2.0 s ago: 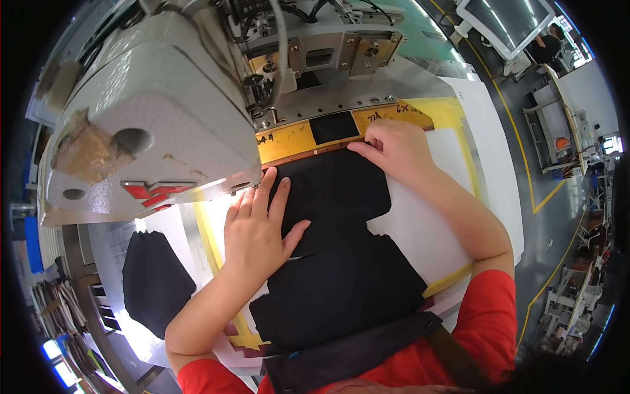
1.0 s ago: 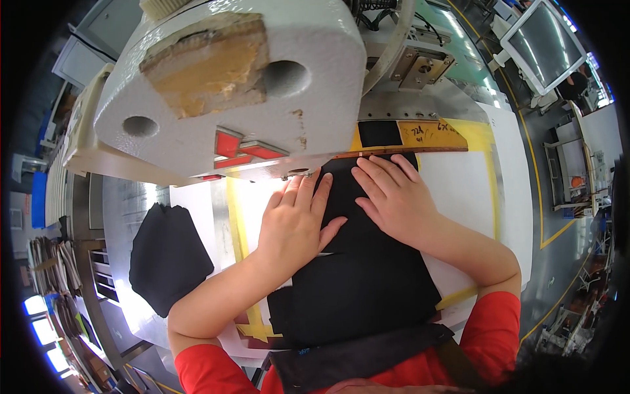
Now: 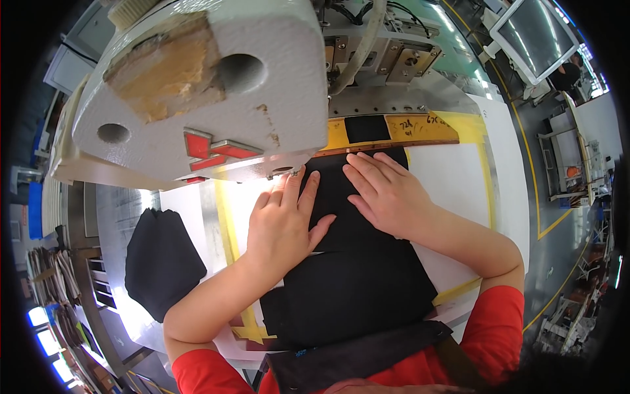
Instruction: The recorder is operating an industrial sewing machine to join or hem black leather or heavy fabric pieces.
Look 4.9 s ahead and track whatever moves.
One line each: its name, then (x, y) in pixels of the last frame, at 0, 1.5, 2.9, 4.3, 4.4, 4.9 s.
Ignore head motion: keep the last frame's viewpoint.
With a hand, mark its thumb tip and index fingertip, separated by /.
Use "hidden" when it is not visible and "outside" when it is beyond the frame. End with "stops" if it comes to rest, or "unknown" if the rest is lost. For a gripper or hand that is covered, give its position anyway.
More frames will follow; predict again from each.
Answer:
black fabric panel: (337, 199) (351, 204) (378, 194) (339, 178) (345, 179) (448, 190)
black angular fabric piece: (162, 261) (162, 261) (162, 261) (184, 256) (199, 258) (205, 259)
left hand: (325, 217)/(316, 172) (322, 206)/(308, 175) (371, 211)/(371, 169) (195, 247)/(190, 237) (163, 253)/(152, 240) (169, 247)/(155, 225)
right hand: (355, 199)/(348, 167) (378, 193)/(375, 163) (397, 194)/(390, 165) (339, 223)/(319, 204) (350, 215)/(328, 196) (504, 179)/(509, 168)

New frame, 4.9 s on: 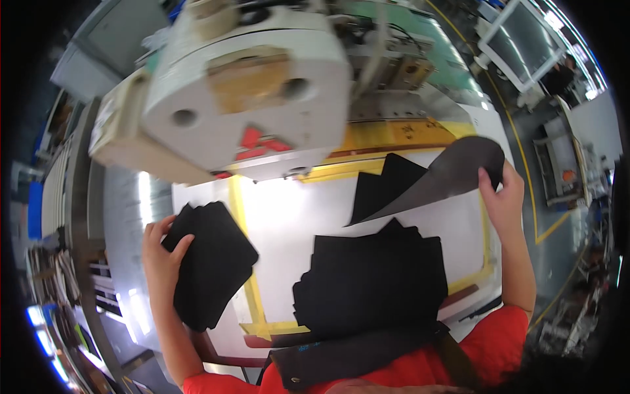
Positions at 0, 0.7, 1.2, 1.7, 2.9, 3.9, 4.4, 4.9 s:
black fabric panel: (433, 182) (481, 300) hidden hidden hidden hidden hidden hidden
black angular fabric piece: (212, 261) (224, 245) (239, 261) (228, 233) (349, 163) (351, 160) (344, 162) (343, 163)
left hand: (185, 238)/(173, 218) (188, 245)/(169, 232) (225, 221)/(225, 212) (215, 192)/(191, 199) (338, 224)/(333, 174) (328, 219)/(322, 175) (330, 221)/(327, 181) (329, 221)/(327, 182)
right hand: (481, 169)/(486, 159) (491, 275)/(494, 271) (365, 219)/(345, 204) (283, 236)/(266, 225) (360, 203)/(369, 158) (360, 208)/(370, 165) (366, 205)/(375, 165) (366, 205)/(375, 165)

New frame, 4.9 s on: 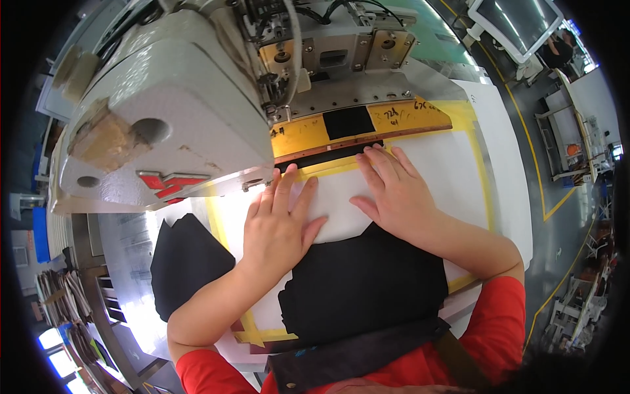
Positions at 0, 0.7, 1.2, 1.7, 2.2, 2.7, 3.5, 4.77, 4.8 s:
black fabric panel: (364, 279) (363, 287) (355, 262) (347, 209) (345, 208) (348, 190) (332, 197) stops
left hand: (317, 219)/(312, 180) (338, 261)/(331, 235) (311, 223)/(314, 209) (320, 223)/(311, 188) (320, 223)/(305, 179) stops
right hand: (357, 199)/(363, 156) (365, 265)/(358, 240) (333, 215)/(334, 207) (310, 165)/(330, 160) (309, 161)/(330, 157) (365, 146)/(387, 143) (346, 198)/(339, 167) stops

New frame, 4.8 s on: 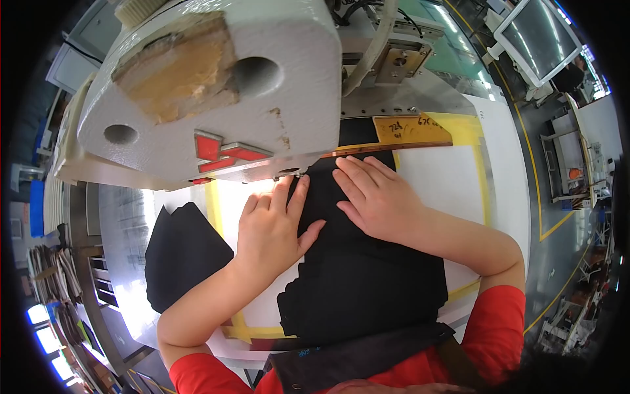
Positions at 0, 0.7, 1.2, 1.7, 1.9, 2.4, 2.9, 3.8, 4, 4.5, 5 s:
black fabric panel: (327, 204) (328, 207) (340, 206) (358, 202) (363, 199) (348, 194) (343, 194) (357, 185) (386, 177) (487, 158) (505, 282)
black angular fabric piece: (184, 252) (184, 252) (184, 252) (184, 252) (184, 252) (184, 252) (184, 252) (207, 262) (263, 258) (327, 241) (312, 228)
left hand: (316, 223)/(302, 178) (315, 216)/(301, 178) (318, 211)/(302, 179) (361, 214)/(359, 172) (367, 214)/(360, 172) (373, 212)/(363, 172) (366, 210)/(355, 172) (163, 243)/(150, 246) (260, 291)/(247, 282) (316, 211)/(317, 190) (306, 192)/(302, 176)
right hand: (344, 205)/(338, 173) (347, 205)/(344, 172) (375, 203)/(371, 170) (382, 199)/(378, 168) (384, 200)/(378, 170) (394, 191)/(387, 167) (394, 188)/(385, 171) (365, 216)/(349, 198) (386, 205)/(367, 186) (534, 163)/(539, 156) (515, 269)/(514, 264)

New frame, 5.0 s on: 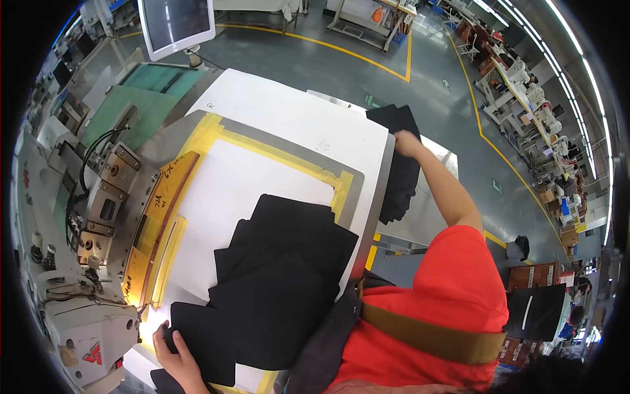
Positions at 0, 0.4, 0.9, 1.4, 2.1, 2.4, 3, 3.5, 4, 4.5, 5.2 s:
black angular fabric piece: (205, 340) (205, 343) (184, 358) (184, 362) (169, 269) (166, 268) (164, 266) stops
black fabric panel: (276, 307) (276, 307) (276, 307) (276, 307) (276, 307) (276, 307) (276, 307) (276, 307) (276, 307) (267, 308) (227, 287)
left hand: (171, 333)/(163, 325) (165, 341)/(167, 329) (154, 344)/(149, 348) (150, 343)/(143, 346) (215, 298)/(174, 279) (210, 300)/(169, 283) (207, 301)/(167, 284) (207, 300)/(170, 287) (202, 301)/(169, 288) (232, 316)/(215, 307) (199, 324)/(183, 321)
right hand: (393, 141)/(388, 138) (279, 131)/(271, 127) (202, 332)/(191, 340) (189, 328)/(175, 333) (203, 265)/(174, 239) (207, 269)/(175, 242) (210, 269)/(180, 241) (210, 263)/(180, 240) (208, 263)/(180, 242) (242, 301)/(224, 298) (189, 280)/(183, 279)

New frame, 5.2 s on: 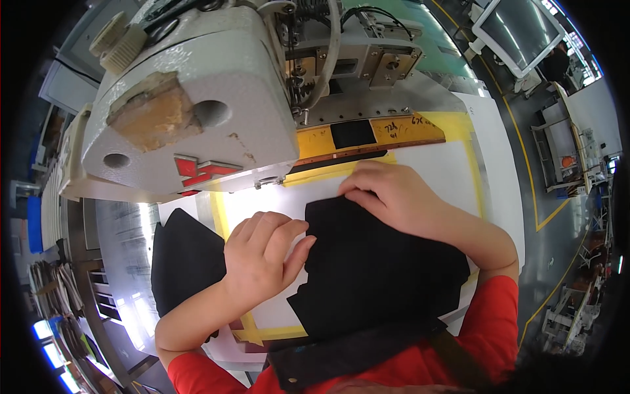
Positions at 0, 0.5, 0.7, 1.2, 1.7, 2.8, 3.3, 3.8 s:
black fabric panel: (364, 241) (349, 216) (345, 215) (349, 199) (343, 200) (332, 203) (332, 204) (329, 211)
left hand: (311, 241)/(308, 226) (316, 224)/(305, 187) (317, 220)/(306, 180) (314, 219)/(306, 180) (314, 220)/(304, 180) (315, 222)/(306, 181) (315, 222)/(307, 180) (312, 219)/(304, 180)
right hand: (348, 202)/(344, 195) (312, 164)/(315, 157) (309, 164)/(315, 152) (363, 155)/(373, 148) (364, 173)/(366, 160) (348, 202)/(342, 174) unknown

